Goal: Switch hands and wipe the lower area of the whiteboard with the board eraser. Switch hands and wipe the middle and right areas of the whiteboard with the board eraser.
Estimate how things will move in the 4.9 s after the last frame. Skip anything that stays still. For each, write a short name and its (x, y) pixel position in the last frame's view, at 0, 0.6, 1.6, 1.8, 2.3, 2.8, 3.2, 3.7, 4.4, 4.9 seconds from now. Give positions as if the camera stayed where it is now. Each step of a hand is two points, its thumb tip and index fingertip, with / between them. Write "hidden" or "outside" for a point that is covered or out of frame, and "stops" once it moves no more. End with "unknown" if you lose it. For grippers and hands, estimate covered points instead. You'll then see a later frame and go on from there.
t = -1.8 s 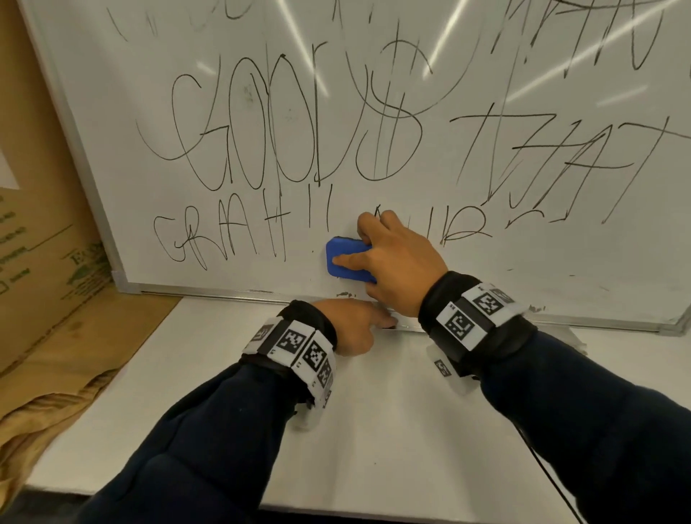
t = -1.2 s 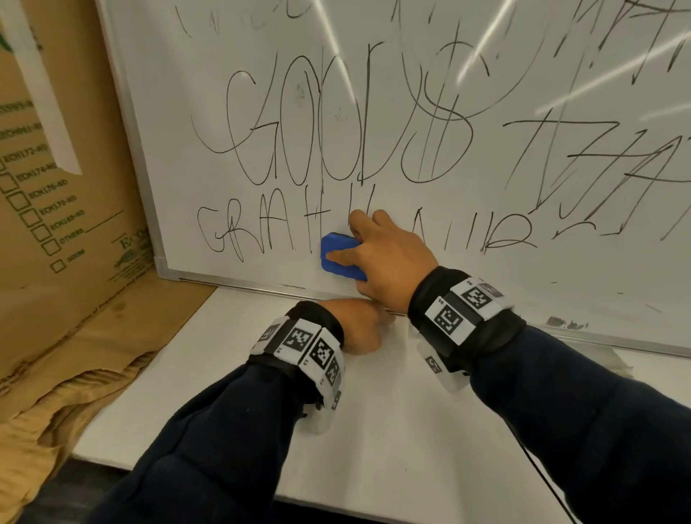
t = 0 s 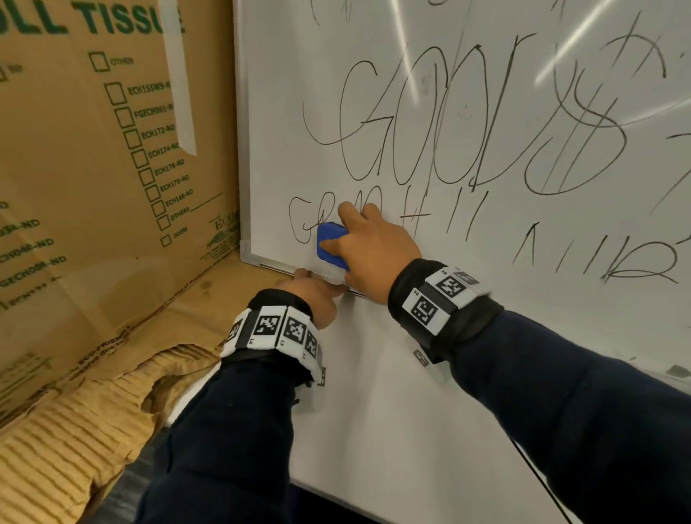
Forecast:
blue board eraser: (337, 246) (326, 248) (346, 254) (305, 236) (346, 223) (294, 207) (341, 210) (423, 220) (339, 205) (420, 241)
left hand: (319, 309)/(342, 284) (306, 312)/(330, 284) (300, 307)/(319, 277) (302, 302)/(318, 275) (304, 304)/(320, 274) (306, 300)/(318, 274) (308, 303)/(320, 273) (335, 267)/(330, 253) (324, 261)/(328, 245) (367, 237)/(356, 237)
right hand: (355, 269)/(336, 249) (341, 269)/(319, 244) (361, 278)/(344, 255) (326, 262)/(310, 242) (358, 246)/(341, 223) (317, 233)/(300, 216) (354, 230)/(337, 208) (429, 249)/(417, 217) (348, 221)/(346, 213) (425, 269)/(422, 252)

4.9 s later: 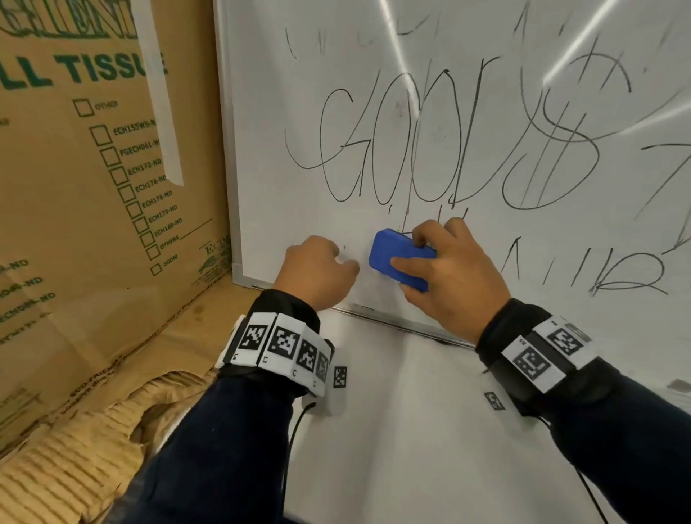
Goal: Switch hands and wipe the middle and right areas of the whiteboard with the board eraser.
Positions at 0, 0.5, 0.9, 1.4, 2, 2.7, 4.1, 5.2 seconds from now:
blue board eraser: (403, 259) (359, 254) (337, 248) (365, 244) (381, 233) (480, 242) (552, 255) (647, 281)
left hand: (350, 258)/(341, 258) (363, 221)/(333, 237) (346, 224)/(315, 219) (385, 235)/(345, 208) (403, 219)/(362, 196) (508, 233)/(465, 204) (587, 246)/(538, 220) (641, 333)/(654, 275)
right hand: (409, 286)/(405, 270) (412, 303)/(424, 278) (494, 370)/(498, 366) (521, 382)/(510, 375) (550, 384)/(529, 382) (598, 402)/(563, 390) (637, 409)/(610, 399) (659, 412)/(628, 397)

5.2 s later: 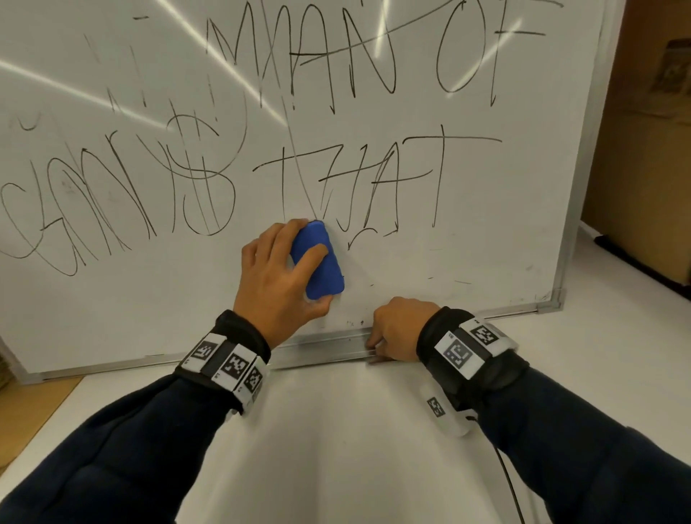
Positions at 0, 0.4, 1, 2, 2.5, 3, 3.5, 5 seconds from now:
blue board eraser: (316, 259) (368, 239) (343, 229) (419, 189) (494, 164) (385, 166) (466, 154) (334, 164)
left hand: (329, 297)/(318, 253) (376, 282)/(371, 234) (356, 269)/(347, 222) (424, 235)/(424, 182) (482, 215)/(497, 159) (392, 211)/(397, 154) (453, 207)/(473, 149) (336, 216)/(348, 148)
right hand: (377, 347)/(368, 342) (398, 339)/(390, 343) (404, 343)/(401, 345) (405, 344)/(407, 340) (407, 342)/(406, 340) (407, 342)/(406, 339) (406, 343)/(405, 339) (409, 345)/(412, 343)

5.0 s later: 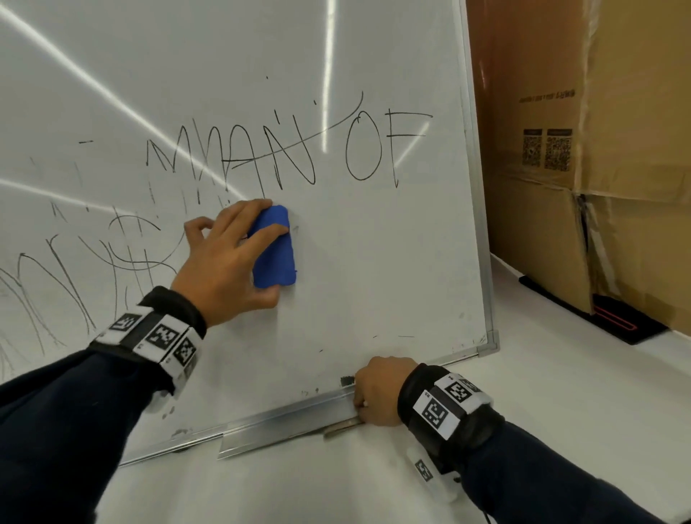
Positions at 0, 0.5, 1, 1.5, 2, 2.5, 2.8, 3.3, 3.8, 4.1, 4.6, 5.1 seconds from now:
blue board eraser: (271, 246) (263, 259) (290, 247) (245, 277) (321, 255) (210, 271) (237, 273) (176, 261) (136, 253) (106, 267) (145, 292) (69, 285)
left hand: (277, 291)/(283, 231) (279, 300)/(271, 244) (298, 290)/(295, 236) (257, 318)/(250, 267) (325, 295)/(328, 242) (228, 312)/(215, 260) (249, 310)/(246, 259) (196, 300)/(181, 246) (166, 295)/(141, 237) (144, 301)/(107, 250) (161, 330)/(150, 276) (110, 316)/(67, 268)
right hand: (364, 408)/(368, 405) (313, 433)/(344, 429) (297, 434)/(354, 425) (304, 438)/(349, 418) (307, 436)/(345, 415) (309, 437)/(348, 421) (308, 433)/(344, 412) (306, 432)/(341, 412) (305, 432)/(335, 413) (304, 432)/(335, 414) (303, 430)/(333, 415) (292, 428)/(312, 418)

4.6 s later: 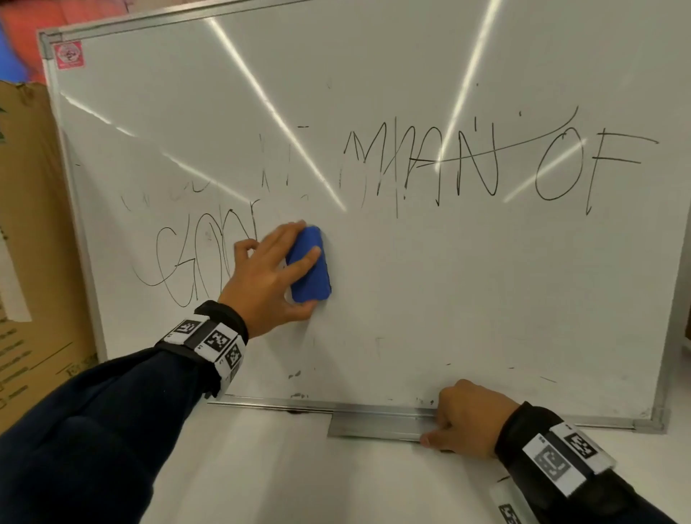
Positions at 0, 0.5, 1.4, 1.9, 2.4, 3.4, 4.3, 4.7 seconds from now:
blue board eraser: (308, 264) (254, 243) (262, 248) (243, 235) (221, 253) (219, 309) (204, 266) (181, 250)
left hand: (313, 301)/(314, 250) (277, 277)/(254, 228) (280, 281)/(256, 223) (268, 263)/(231, 208) (240, 285)/(211, 228) (218, 321)/(199, 295) (215, 397)/(136, 374) (215, 394)/(136, 376)
right hand: (420, 438)/(457, 436) (406, 432)/(423, 428) (373, 424)/(393, 421) (364, 428)/(380, 414) (377, 424)/(372, 416) (243, 349)/(228, 320) (229, 285)/(204, 266) (206, 269)/(183, 250)

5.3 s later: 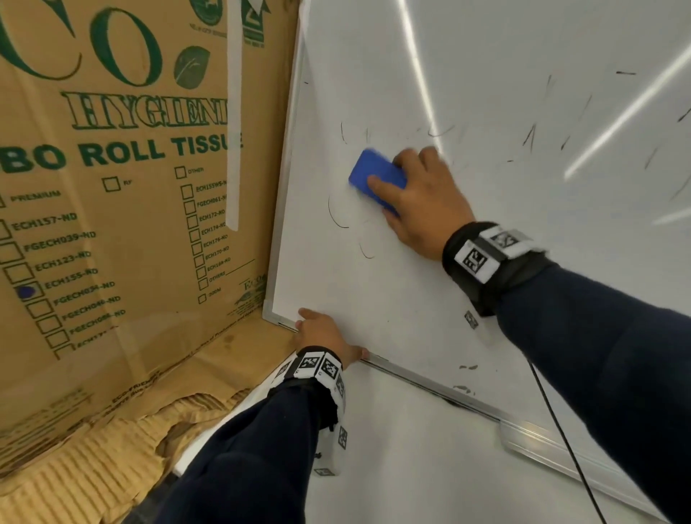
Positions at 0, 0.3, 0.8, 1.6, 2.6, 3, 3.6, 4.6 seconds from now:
blue board eraser: (379, 179) (364, 214) (354, 168) (345, 236) (493, 110) (479, 174) (460, 197) (548, 139)
left hand: (369, 353)/(296, 306) (369, 352)/(296, 307) (370, 353)/(297, 307) (367, 354)/(297, 308) (370, 352)/(297, 306) (371, 349)/(299, 305) (371, 332)/(349, 245) (439, 293)/(432, 180)
right hand: (393, 209)/(380, 183) (385, 234)/(367, 218) (372, 196)/(358, 175) (366, 247)/(346, 231) (480, 154)/(478, 119) (483, 212)/(473, 178) (471, 231)/(458, 194) (546, 176)/(545, 134)

